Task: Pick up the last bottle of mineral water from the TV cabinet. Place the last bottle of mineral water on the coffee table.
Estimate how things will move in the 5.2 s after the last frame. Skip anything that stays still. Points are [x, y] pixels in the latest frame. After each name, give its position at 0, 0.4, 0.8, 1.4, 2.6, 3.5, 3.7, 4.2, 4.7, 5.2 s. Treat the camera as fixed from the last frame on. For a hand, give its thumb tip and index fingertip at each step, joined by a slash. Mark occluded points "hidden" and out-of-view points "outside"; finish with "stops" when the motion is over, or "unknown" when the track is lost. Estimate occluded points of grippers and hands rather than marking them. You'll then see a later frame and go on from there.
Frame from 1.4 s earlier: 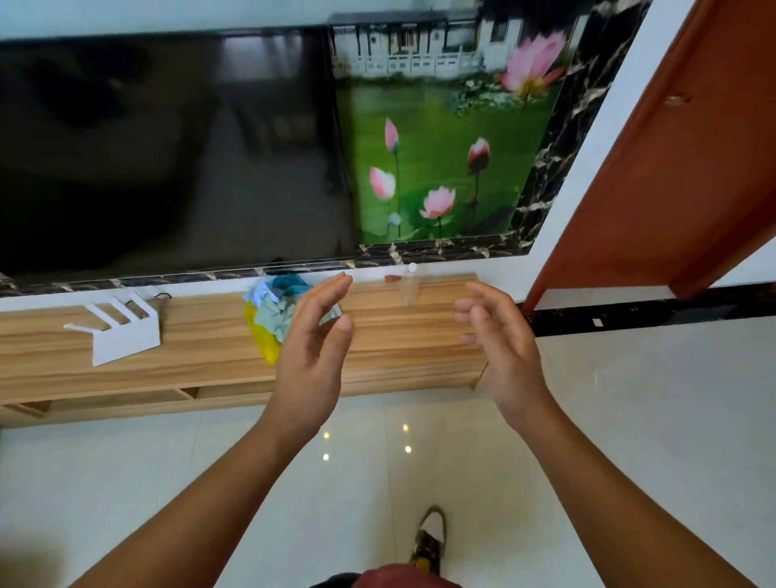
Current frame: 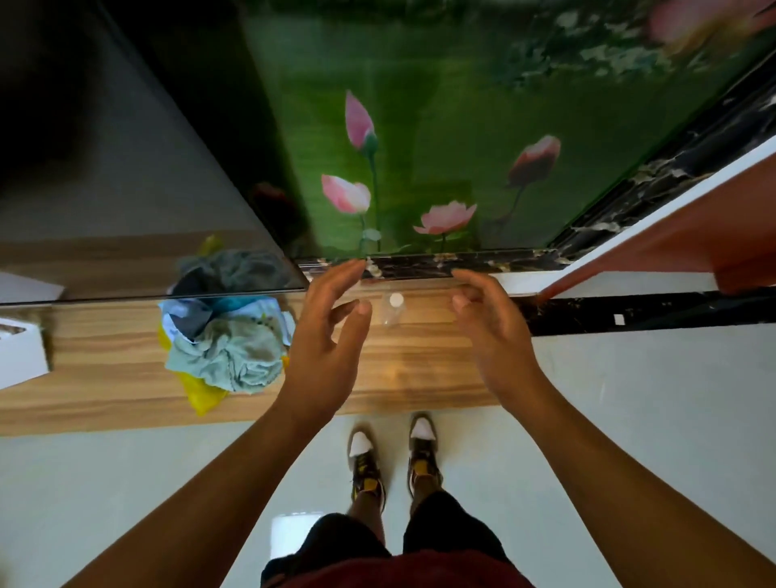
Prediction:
clear plastic bottle with white cap, no label: [393, 312] [393, 312] [390, 311] [406, 294] [193, 430] outside hidden hidden hidden hidden
left hand: [365, 299]/[369, 262] [375, 292]/[375, 272] [364, 311]/[364, 294] [330, 293]/[333, 259] outside unknown
right hand: [453, 299]/[449, 273] [402, 304]/[411, 280] [390, 314]/[393, 295] [392, 287]/[405, 272] [126, 466]/[110, 421] unknown

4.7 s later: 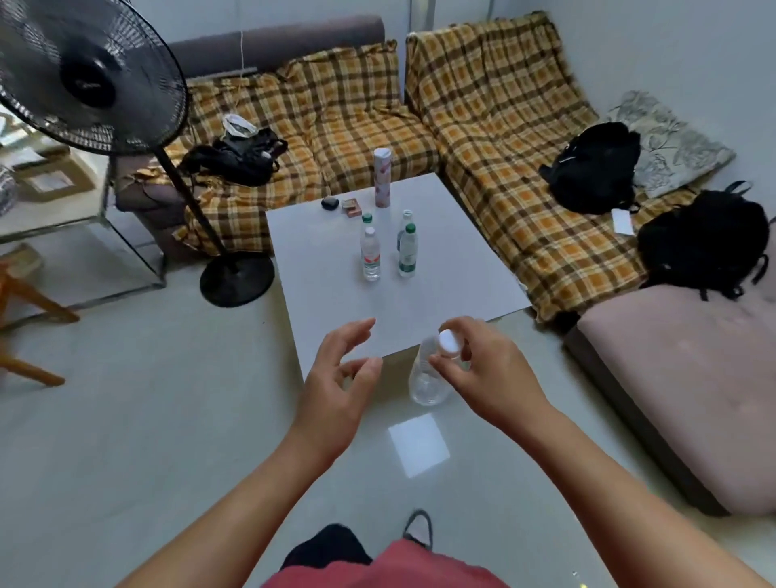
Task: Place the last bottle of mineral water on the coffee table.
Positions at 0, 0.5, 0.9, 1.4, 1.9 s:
clear plastic bottle with white cap, no label: [433, 370] [409, 278] [392, 239] [384, 240] [383, 246]
left hand: [377, 357]/[377, 322] [363, 245]/[363, 224] [343, 195]/[344, 180] [350, 191]/[350, 181] [360, 195]/[360, 189]
right hand: [434, 357]/[442, 338] [411, 267]/[415, 255] [395, 237]/[399, 232] [390, 237]/[394, 236] [387, 246]/[389, 244]

